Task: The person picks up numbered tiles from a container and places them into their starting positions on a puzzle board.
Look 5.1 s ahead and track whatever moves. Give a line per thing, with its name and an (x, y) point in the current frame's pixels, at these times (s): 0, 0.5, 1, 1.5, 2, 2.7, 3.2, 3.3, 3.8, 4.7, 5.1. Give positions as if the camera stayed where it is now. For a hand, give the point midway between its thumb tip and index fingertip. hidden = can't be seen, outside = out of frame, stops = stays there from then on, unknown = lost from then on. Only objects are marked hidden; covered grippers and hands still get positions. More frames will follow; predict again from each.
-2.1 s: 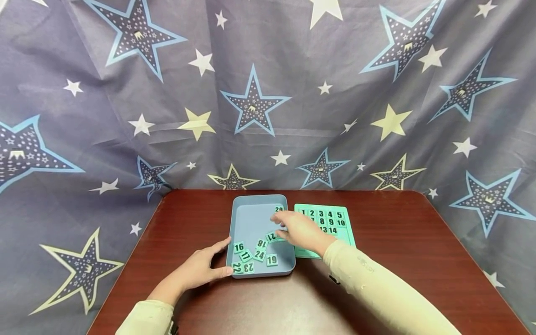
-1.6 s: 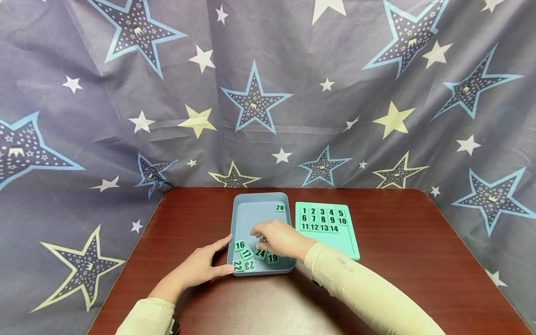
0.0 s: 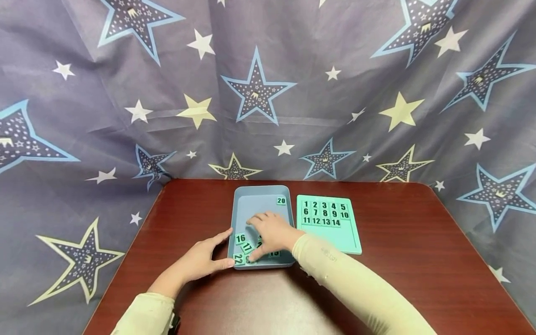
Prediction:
green number tile 17: (247, 248) (250, 234) stops
green number tile 23: (250, 259) (260, 242) stops
green number tile 24: (262, 247) (265, 241) (268, 234) stops
right hand: (241, 238) (248, 218) (274, 205) (283, 196) (304, 189) (335, 184) (336, 187) (335, 188) (324, 193) (266, 242) (268, 234)

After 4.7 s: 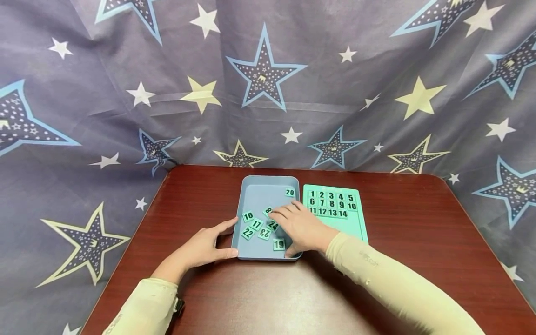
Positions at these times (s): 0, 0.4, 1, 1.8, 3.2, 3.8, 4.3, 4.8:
green number tile 15: (291, 218) (291, 218) (291, 218) (291, 218) (351, 224) (350, 227) (349, 224) (356, 216)
right hand: (270, 233) (272, 225) (287, 206) (280, 210) (340, 223) (338, 228) (339, 226) (348, 213)

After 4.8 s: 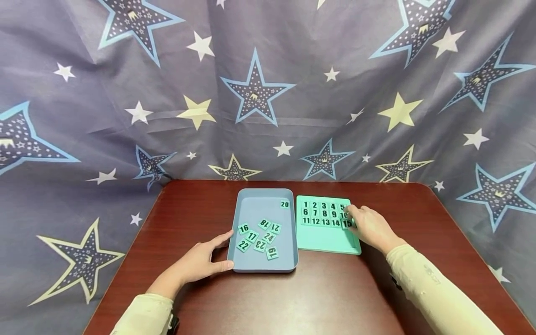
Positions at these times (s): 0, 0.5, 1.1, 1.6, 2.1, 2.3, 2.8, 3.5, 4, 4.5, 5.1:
green number tile 16: (244, 229) (244, 229) (244, 229) (244, 228) (241, 231) (243, 228) (314, 224) (307, 229) stops
right hand: (340, 220) (339, 220) (303, 213) (237, 229) (239, 232) (238, 225) (302, 220) (297, 226) (300, 217) (287, 203) (247, 239)

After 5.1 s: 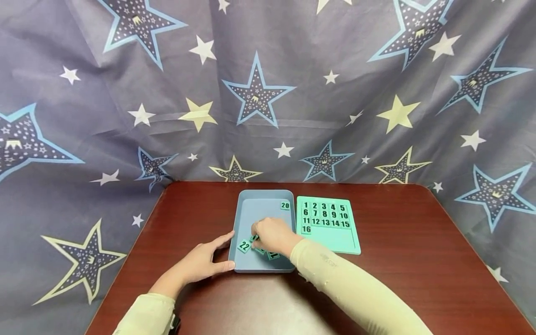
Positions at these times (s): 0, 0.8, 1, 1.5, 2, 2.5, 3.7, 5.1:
green number tile 17: (255, 238) (321, 223) (320, 232) (317, 230) stops
green number tile 18: (265, 225) (265, 225) (265, 225) (265, 225) (265, 225) (265, 225) (272, 223) (330, 231)
right hand: (248, 239) (308, 224) (313, 231) (310, 232) (308, 227) (275, 218) (263, 221) (321, 227)

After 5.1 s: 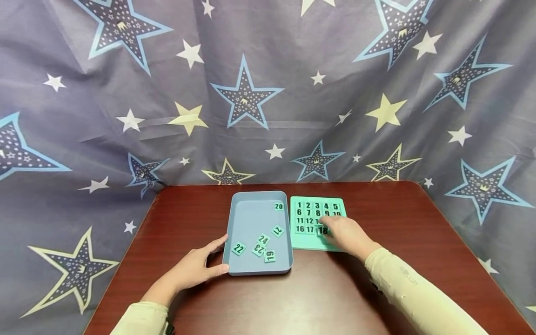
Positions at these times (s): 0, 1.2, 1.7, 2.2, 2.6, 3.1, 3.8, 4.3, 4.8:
green number tile 19: (270, 256) (270, 256) (270, 256) (270, 256) (270, 255) (268, 255) (336, 222) (330, 229) (328, 229)
right hand: (315, 226) (305, 204) (291, 201) (264, 220) (262, 252) (261, 254) (322, 222) (322, 230) (324, 226)

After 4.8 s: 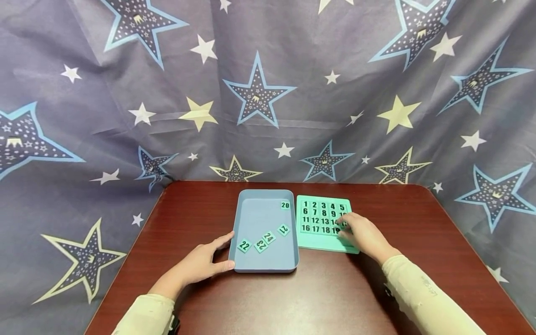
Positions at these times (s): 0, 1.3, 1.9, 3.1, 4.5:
green number tile 20: (285, 205) (285, 205) hidden (348, 223) hidden
right hand: (331, 227) (272, 231) (274, 206) (334, 217) (296, 220)

